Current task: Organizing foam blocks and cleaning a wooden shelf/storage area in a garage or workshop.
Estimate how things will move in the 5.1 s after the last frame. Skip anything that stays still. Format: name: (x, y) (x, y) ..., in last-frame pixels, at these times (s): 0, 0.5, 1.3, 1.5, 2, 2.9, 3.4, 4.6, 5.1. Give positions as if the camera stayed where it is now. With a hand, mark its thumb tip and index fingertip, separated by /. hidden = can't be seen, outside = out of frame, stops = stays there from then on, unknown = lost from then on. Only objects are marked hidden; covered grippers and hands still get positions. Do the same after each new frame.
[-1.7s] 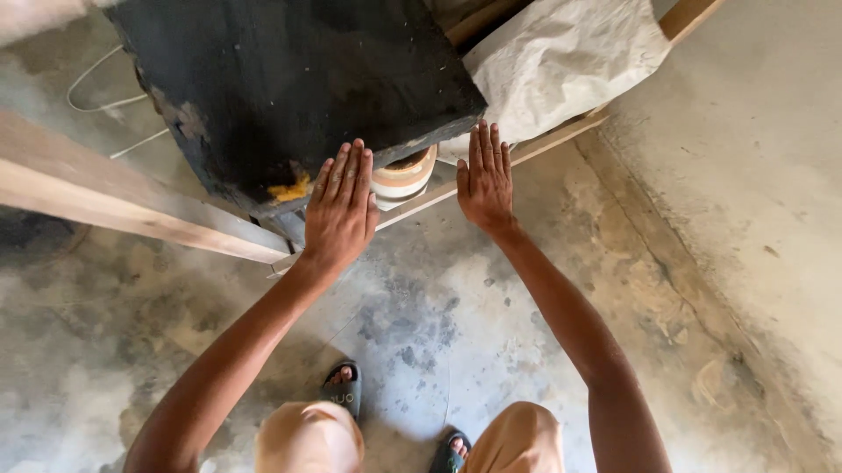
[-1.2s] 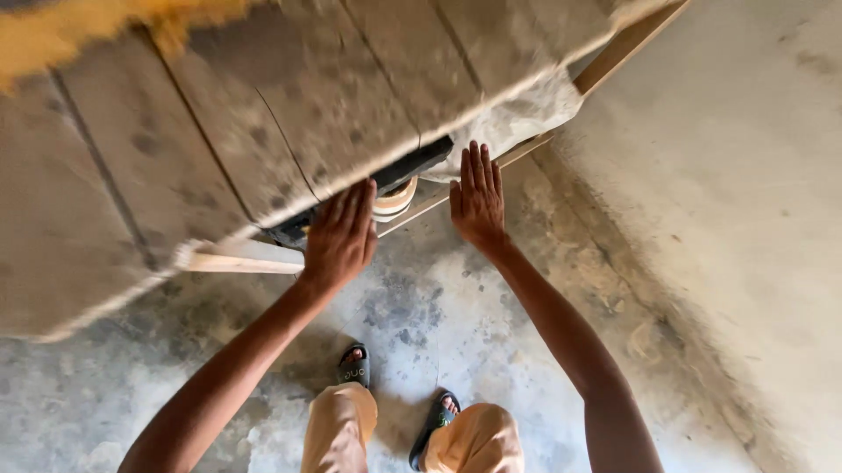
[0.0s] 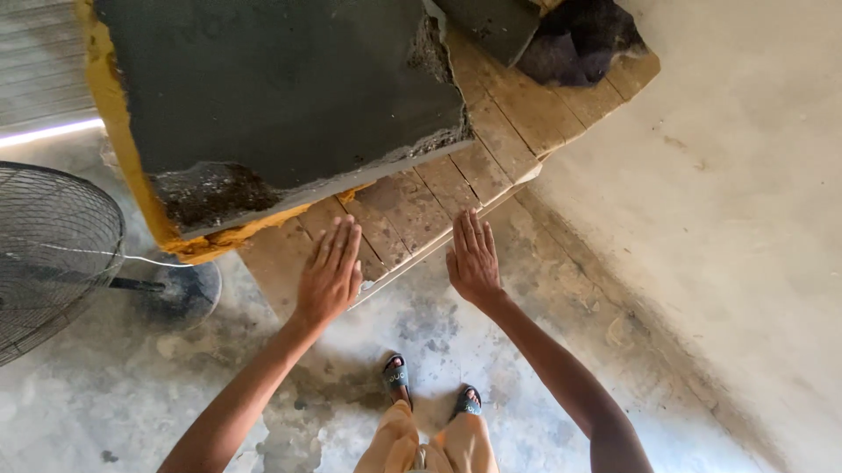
dark grey foam slab with torn corners: (283, 85) (283, 85) (294, 66) (292, 67) (286, 58) (306, 108) (301, 94) (471, 188) (532, 244)
left hand: (357, 259)/(353, 224) (255, 191)/(226, 167) (165, 141)/(160, 167) (167, 135)/(150, 156) (156, 125)/(132, 116) (179, 162)/(189, 172) (191, 180)/(164, 164) (340, 272)/(314, 238) (425, 335)/(398, 302)
right hand: (451, 250)/(459, 215) (435, 170)/(462, 139) (439, 115)/(479, 120) (445, 113)/(484, 114) (465, 119)/(474, 112) (457, 130)/(468, 143) (466, 121)/(494, 104) (607, 244)/(618, 223) (665, 306)/(679, 284)

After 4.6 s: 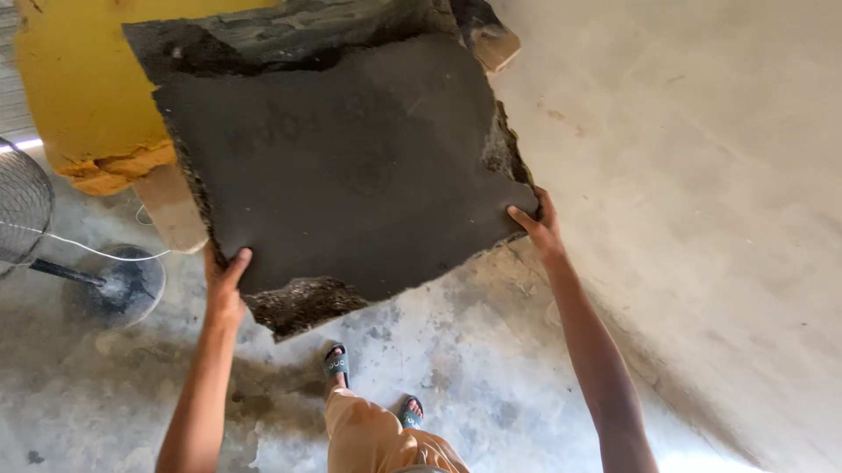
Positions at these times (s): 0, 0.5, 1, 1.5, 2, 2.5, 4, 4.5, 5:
dark grey foam slab with torn corners: (349, 158) (436, 215) (480, 270) (464, 281) (435, 250) (422, 213) (408, 216) (393, 200) (392, 197)
left hand: (248, 254)/(224, 225) (350, 311)/(326, 284) (379, 340)/(362, 317) (365, 340)/(349, 321) (345, 327)/(331, 308) (334, 310)/(318, 292) (307, 216)/(292, 207) (294, 186)/(280, 176) (295, 179)/(284, 171)
right hand: (509, 207)/(523, 188) (576, 262)/(589, 242) (590, 307)/(602, 289) (569, 307)/(579, 290) (538, 281)/(549, 265) (518, 259)/(527, 244) (453, 150)/(457, 139) (433, 155)/(449, 144) (412, 168)/(431, 147)

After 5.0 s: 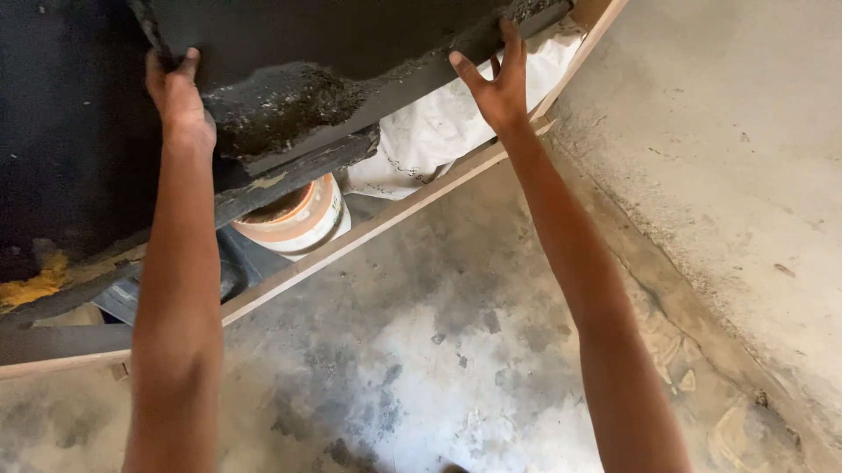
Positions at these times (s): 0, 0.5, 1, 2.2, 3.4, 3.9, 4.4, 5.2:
left hand: (195, 52)/(174, 31) (199, 54)/(171, 17) (245, 61)/(229, 31) (350, 52)/(337, 2) unknown
right hand: (455, 57)/(508, 16) (439, 70)/(506, 14) (449, 87)/(507, 18) (519, 46)/outside unknown

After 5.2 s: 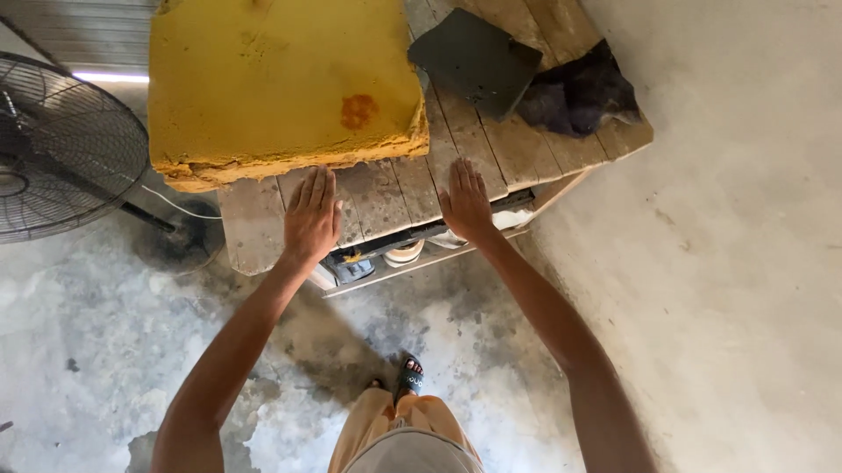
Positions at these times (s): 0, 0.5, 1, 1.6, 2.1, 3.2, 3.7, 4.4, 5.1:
yellow foam slab with orange stain: (283, 72) (283, 72) (283, 72) (306, 80) (320, 90) (330, 130) (332, 134) (329, 106) (376, 114)
left hand: (338, 203)/(328, 172) (338, 186)/(318, 156) (290, 167)/(275, 145) (231, 147)/(182, 131) (225, 155)/(211, 154) (218, 154)/(208, 164) (221, 162)/(205, 166) (205, 146)/(197, 138) (251, 141)/(246, 137)
right hand: (441, 191)/(454, 162) (434, 179)/(444, 151) (418, 160)/(433, 134) (427, 136)/(462, 128) (434, 135)/(455, 149) (451, 155)/(445, 162) (453, 168)/(465, 158) (461, 156)/(472, 144) (507, 178)/(515, 166)

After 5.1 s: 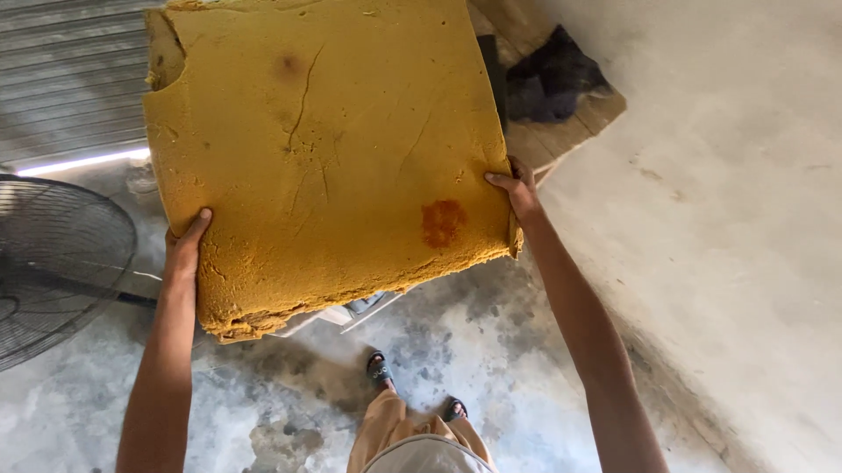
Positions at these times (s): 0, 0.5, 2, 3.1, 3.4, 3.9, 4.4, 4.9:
yellow foam slab with orange stain: (329, 151) (399, 175) (542, 302) (546, 371) (521, 361) (485, 334) (455, 286) (429, 267)
left hand: (205, 213)/(201, 206) (266, 229)/(265, 220) (410, 312)/(406, 301) (428, 374)/(421, 365) (404, 372)/(397, 365) (378, 359)/(375, 353) (357, 334)/(352, 329) (354, 327)/(345, 318)
right hand: (489, 175)/(494, 156) (552, 209)/(553, 191) (689, 399)/(689, 375) (680, 444)/(676, 422) (654, 425)/(648, 405) (609, 383)/(606, 369) (573, 310)/(572, 294) (542, 268)/(540, 252)

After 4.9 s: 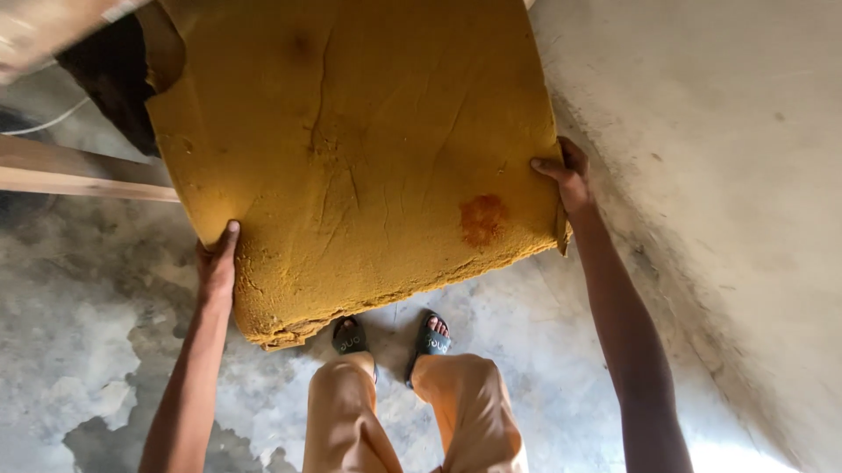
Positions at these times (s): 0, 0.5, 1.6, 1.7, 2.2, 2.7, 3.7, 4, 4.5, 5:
yellow foam slab with orange stain: (362, 145) (349, 147) (297, 107) (296, 110) (302, 111) (311, 109) (294, 76) (288, 55) (299, 40) (265, 26)
left hand: (234, 227)/(229, 213) (227, 222)/(209, 198) (161, 141)/(140, 135) (156, 137)/(128, 134) (166, 205)/(163, 204) (226, 208)/(189, 181) (209, 170)/(158, 145) (221, 151)/(177, 132) (195, 111)/(147, 84) (201, 121)/(150, 98)
right hand: (538, 164)/(539, 141) (520, 138)/(517, 108) (493, 118)/(504, 93) (486, 142)/(485, 106) (472, 104)/(505, 102) (475, 120)/(473, 122) (406, 68)/(471, 22) (410, 41)/outside (402, 63)/(435, 37) (387, 9)/outside

